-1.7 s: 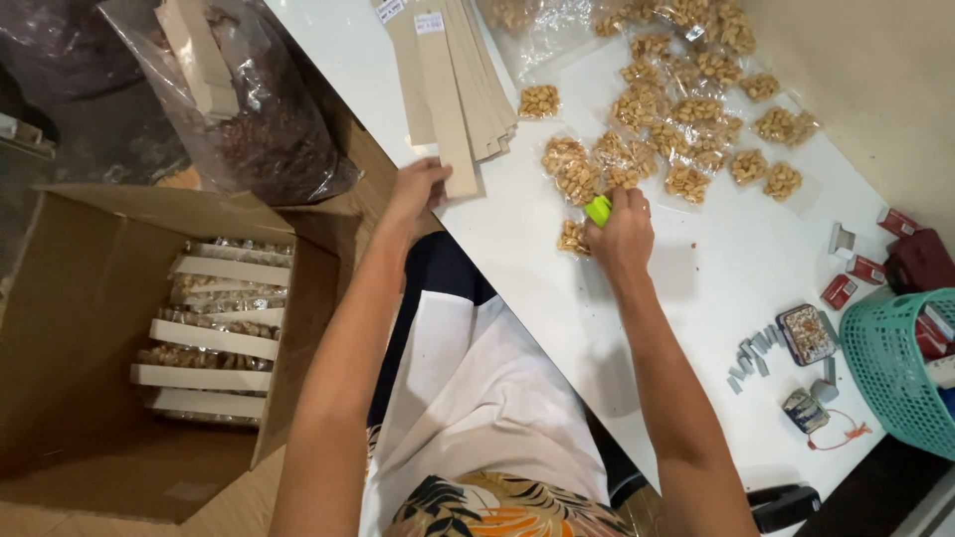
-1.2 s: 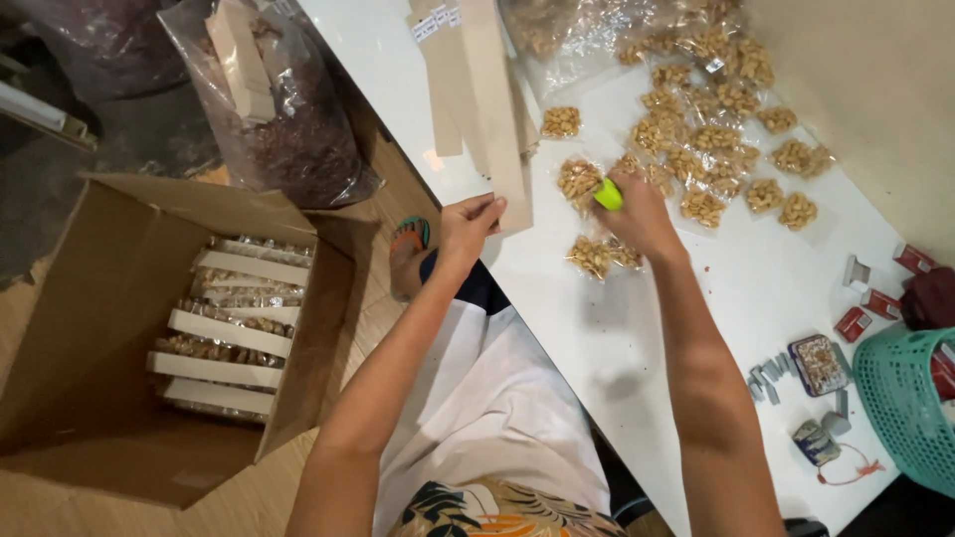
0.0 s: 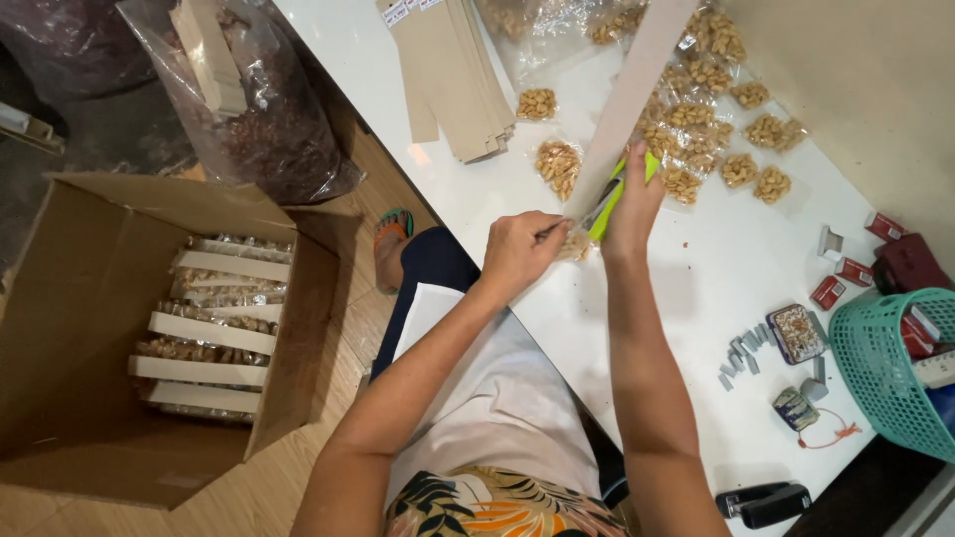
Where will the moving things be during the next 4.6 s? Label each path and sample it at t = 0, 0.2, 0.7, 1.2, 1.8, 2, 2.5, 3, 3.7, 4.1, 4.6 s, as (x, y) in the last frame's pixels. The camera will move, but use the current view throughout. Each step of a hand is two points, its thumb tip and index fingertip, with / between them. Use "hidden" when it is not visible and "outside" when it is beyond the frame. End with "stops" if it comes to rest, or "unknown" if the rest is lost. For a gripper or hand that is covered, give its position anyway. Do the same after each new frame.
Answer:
lime green stapler: (616, 197) (616, 197) (620, 214) (630, 250) (618, 217) (616, 219) (629, 210) (639, 259) (612, 241) (605, 231) (619, 213)
labelled cardboard strip: (630, 97) (621, 102) (509, 118) (493, 125) (559, 115) (565, 117) (637, 130) (528, 149) (546, 147) (551, 146) (614, 150)
small peanut packet: (575, 245) (578, 243) (526, 255) (528, 255) hidden hidden hidden hidden hidden hidden hidden
small peanut packet: hidden hidden hidden (590, 269) (565, 253) (565, 257) (587, 268) (548, 278) hidden hidden hidden
small peanut packet: hidden hidden hidden hidden (617, 277) (617, 277) (612, 283) (609, 287) (560, 274) (556, 261) (575, 275)
small peanut packet: hidden hidden hidden (628, 217) (628, 217) (628, 217) (628, 217) (628, 217) (628, 217) (628, 217) (601, 231)
left hand: (567, 226)/(568, 222) (572, 227)/(575, 224) (518, 226)/(512, 215) (510, 224)/(511, 219) (554, 229)/(554, 225) (557, 228)/(556, 228) (576, 251)/(579, 246) (530, 243)/(532, 236) (538, 238)/(543, 230) (547, 234)/(546, 233) (573, 252)/(575, 247)
right hand: (643, 144)/(616, 159) (639, 138)/(615, 151) (605, 234)/(621, 204) (606, 269)/(624, 256) (582, 226)/(588, 216) (580, 226)/(591, 214) (645, 158)/(625, 175) (626, 274)/(636, 262) (584, 256)/(584, 249) (579, 233)/(584, 231) (632, 168)/(608, 185)

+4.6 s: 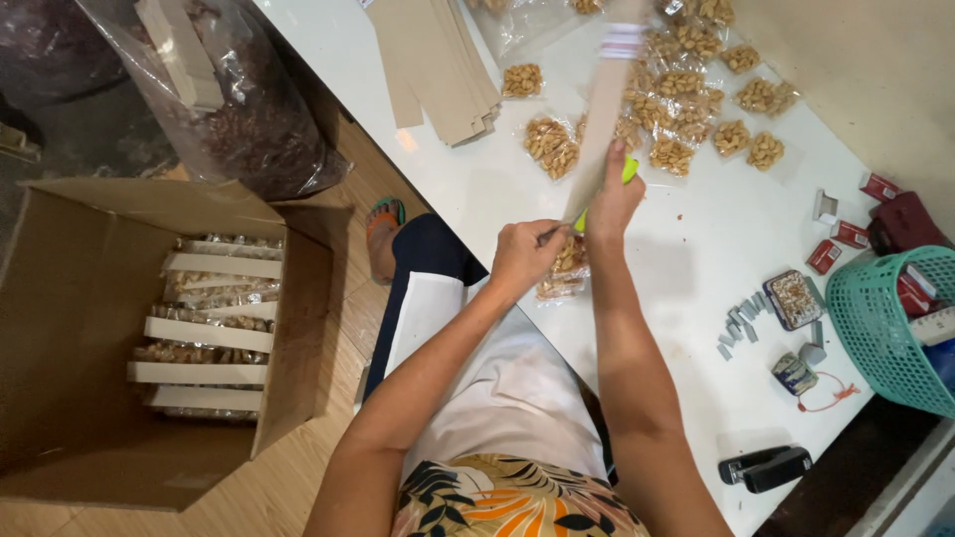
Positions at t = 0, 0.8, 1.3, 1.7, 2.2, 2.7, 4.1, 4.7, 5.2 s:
lime green stapler: (609, 191) (596, 222) (614, 186) (605, 183) (659, 206) (603, 197) (619, 190) (625, 169) (568, 157)
labelled cardboard strip: (600, 127) (534, 145) (587, 145) (595, 148) (537, 172) (548, 166) (520, 185) (564, 176) (548, 183)
small peanut packet: (591, 211) (551, 235) (568, 241) (571, 254) (547, 241) hidden hidden hidden hidden
small peanut packet: hidden hidden hidden hidden (647, 182) (556, 235) (537, 238) hidden hidden
small peanut packet: hidden hidden hidden hidden hidden hidden (579, 199) (563, 226) (553, 230)
left hand: (563, 234)/(566, 229) (521, 207)/(530, 209) (558, 220)/(560, 218) (559, 225)/(564, 222) (530, 212)/(529, 208) (540, 207)/(544, 209) (510, 199)/(515, 208) (550, 199)/(552, 196) (534, 201)/(537, 198)
right hand: (619, 144)/(596, 163) (562, 236)/(571, 230) (642, 140)/(613, 162) (616, 135)/(601, 159) (650, 214)/(666, 196) (572, 209)/(576, 190) (580, 202)/(593, 199) (635, 126)/(618, 143) (566, 100)/(567, 120)

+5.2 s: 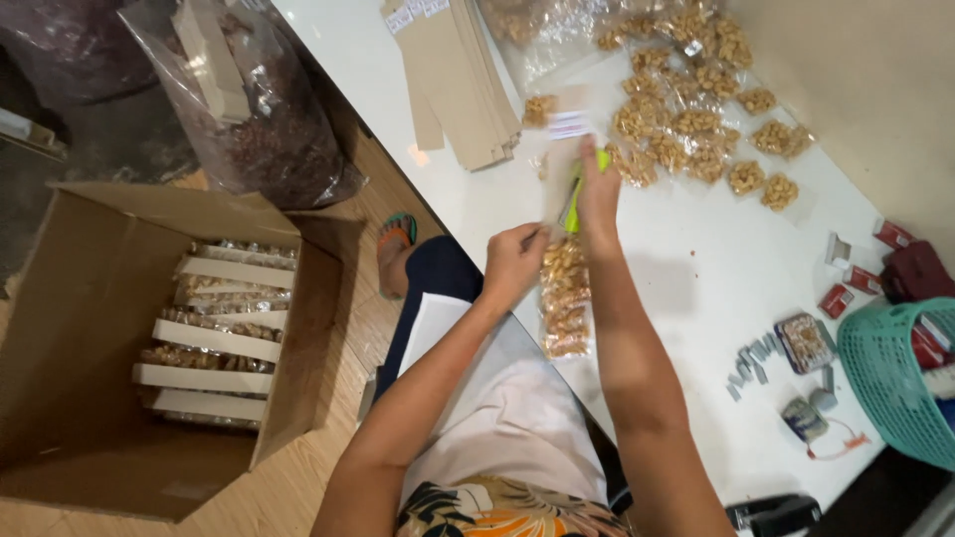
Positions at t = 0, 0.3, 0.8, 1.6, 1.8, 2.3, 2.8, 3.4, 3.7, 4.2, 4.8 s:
lime green stapler: (582, 189) (580, 167) (594, 215) (672, 208) (643, 261) (665, 273) (622, 216) (627, 200) (610, 191) (666, 193) (633, 212)
labelled cardboard strip: (561, 213) (524, 224) (551, 224) (536, 226) (540, 231) (552, 239) (574, 243) (587, 246) (580, 250) (554, 255) (579, 251)
small peanut packet: (563, 260) (538, 252) hidden hidden hidden hidden hidden hidden hidden hidden hidden
small peanut packet: (555, 177) (554, 181) (551, 234) (545, 253) (549, 255) (558, 263) hidden hidden hidden hidden hidden
small peanut packet: hidden hidden hidden (651, 255) (651, 251) (646, 262) (571, 256) (586, 262) (576, 260) (559, 256) hidden
small peanut packet: hidden hidden hidden hidden hidden hidden hidden hidden hidden (638, 177) (579, 243)
left hand: (546, 230)/(549, 227) (512, 219)/(509, 217) (532, 222)/(536, 209) (523, 214)/(524, 213) (527, 215)/(523, 214) (542, 222)/(542, 218) (566, 220)/(567, 227) (571, 236)/(575, 235) (565, 229)/(570, 228) (542, 223)/(538, 223) (571, 216)/(572, 214)
right hand: (584, 135)/(583, 154) (561, 181)/(571, 173) (563, 220)/(569, 217) (650, 219)/(666, 207) (634, 265)/(657, 255) (656, 283)/(661, 264) (586, 224)/(596, 209) (653, 145)/(632, 167) (620, 142)/(602, 173) (655, 198)/(667, 197) (599, 218)/(609, 195)

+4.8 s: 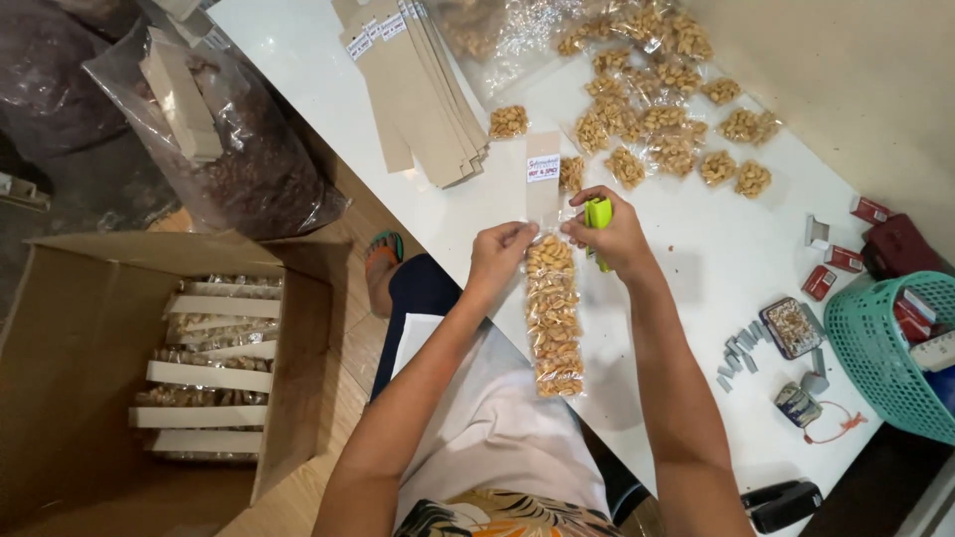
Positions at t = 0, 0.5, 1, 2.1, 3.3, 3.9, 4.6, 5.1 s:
lime green stapler: (598, 218) (604, 200) (633, 158) (586, 275) (602, 180) (557, 276) (582, 199) (655, 255)
labelled cardboard strip: (551, 261) (567, 266) (541, 289) (554, 278) (544, 292) (556, 291) (565, 303) (504, 272)
small peanut packet: (549, 254) (573, 266) (547, 273) hidden hidden hidden hidden hidden
small peanut packet: hidden hidden hidden (549, 251) (529, 260) hidden hidden hidden
small peanut packet: (570, 173) (570, 173) (570, 173) (570, 173) (572, 185) (541, 245) (560, 260) hidden
left hand: (538, 228)/(540, 225) (563, 237)/(566, 235) (525, 239)/(527, 240) (539, 217)/(539, 221) (502, 230)/(504, 228) (525, 220)/(529, 221) (545, 240)/(551, 237) (416, 293)/(419, 285)
right hand: (565, 227)/(574, 203) (631, 147)/(606, 163) (604, 149)/(618, 161) (571, 282)/(570, 258) (573, 195)/(588, 185) (552, 252)/(555, 257) (600, 143)/(574, 181) (664, 195)/(650, 218)

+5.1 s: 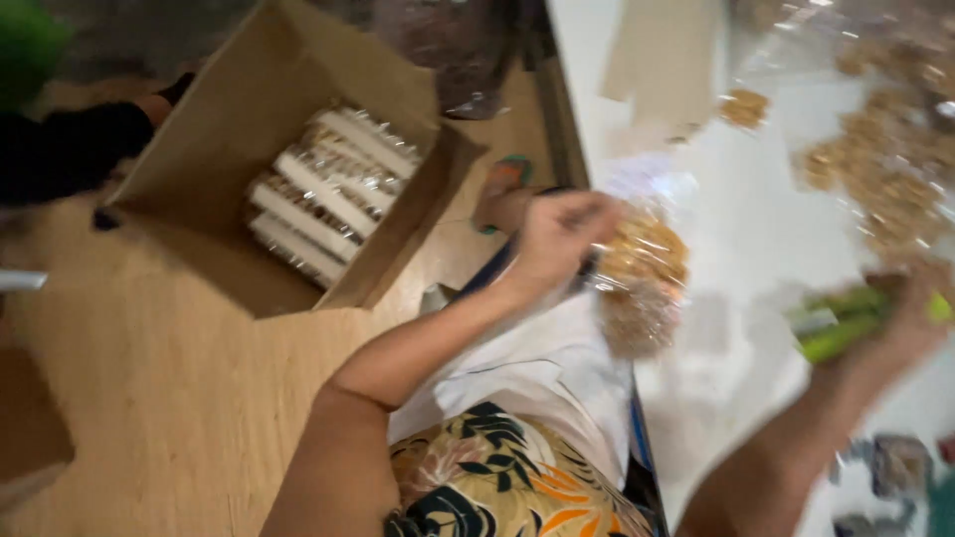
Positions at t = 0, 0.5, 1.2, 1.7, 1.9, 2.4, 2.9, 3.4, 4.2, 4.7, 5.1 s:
lime green stapler: (851, 321) (772, 362) outside (856, 211) (856, 237) (810, 264) (820, 273) (840, 279) (742, 352) (800, 289) (840, 295)
labelled cardboard strip: (642, 254) (371, 150) (369, 140) stops
labelled cardboard strip: hidden hidden (698, 33) (688, 82) (677, 78) (721, 97) (823, 120) (934, 185) (744, 137) (810, 163) (858, 166)
small peanut packet: hidden hidden hidden hidden hidden (762, 243) (736, 276) (746, 293) (674, 274) hidden hidden
small peanut packet: hidden hidden hidden (802, 288) (736, 311) (736, 311) (736, 311) (736, 311) (736, 311) (694, 297) (705, 296)
left hand: (618, 217)/(622, 212) (428, 169)/(409, 127) (669, 129)/(639, 116) (638, 157)/(634, 155) (628, 176)/(624, 173) (682, 192)/(672, 186) (750, 234)/(742, 227) (754, 277)/(753, 272) (687, 243)/(684, 232) (703, 267)/(714, 258) (744, 269)/(741, 266)
right hand: (915, 268)/(873, 283) (818, 323)/(789, 336) outside (829, 233)/(864, 187) (835, 251)/(855, 210) (774, 251)/(789, 244) (765, 254)/(785, 256) (919, 243)/(861, 246) (737, 372)/(770, 344) (763, 286)/(766, 276) (827, 274)/(815, 274)

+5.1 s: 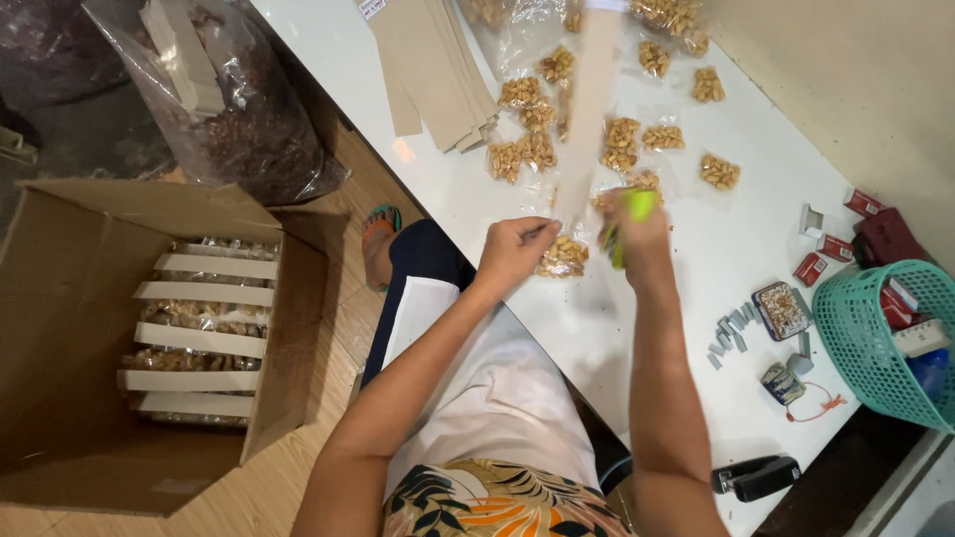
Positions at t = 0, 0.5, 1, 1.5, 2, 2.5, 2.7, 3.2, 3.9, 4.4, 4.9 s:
lime green stapler: (634, 213) (627, 209) (581, 191) (570, 219) (605, 190) (623, 191) (627, 243) (605, 217) (587, 196) (496, 165) (563, 201)
labelled cardboard strip: (588, 112) (655, 120) (473, 144) (513, 115) (604, 113) (571, 145) (546, 165) (545, 150) (570, 156) (450, 190) (513, 168)
small peanut packet: (563, 257) (585, 262) (514, 247) hidden hidden hidden hidden hidden hidden hidden hidden
small peanut packet: (569, 195) (569, 195) (557, 216) (525, 239) (561, 253) (567, 273) (554, 279) hidden hidden hidden hidden
small peanut packet: (616, 207) (616, 207) (616, 207) (616, 207) (616, 207) (616, 207) (616, 207) (553, 252) (558, 260) (507, 259) hidden
small peanut packet: (504, 160) (504, 160) (504, 160) (504, 160) (504, 160) (504, 160) (504, 160) (504, 160) (504, 160) (505, 130) (530, 235)
left hand: (559, 229)/(559, 226) (582, 238)/(586, 239) (492, 220)/(492, 215) (510, 212)/(511, 205) (558, 228)/(557, 226) (556, 235)/(551, 228) (540, 241)/(541, 236) (523, 229)/(531, 218) (548, 237)/(554, 237) (471, 241)/(471, 236) (503, 225)/(508, 219)
right hand: (616, 203)/(611, 206) (659, 146)/(646, 173) (572, 208)/(577, 194) (538, 225)/(545, 222) (628, 131)/(624, 160) (602, 185)/(606, 185) (634, 251)/(636, 233) (578, 231)/(582, 207) (606, 145)/(588, 175) (485, 178)/(506, 151) (530, 209)/(540, 202)

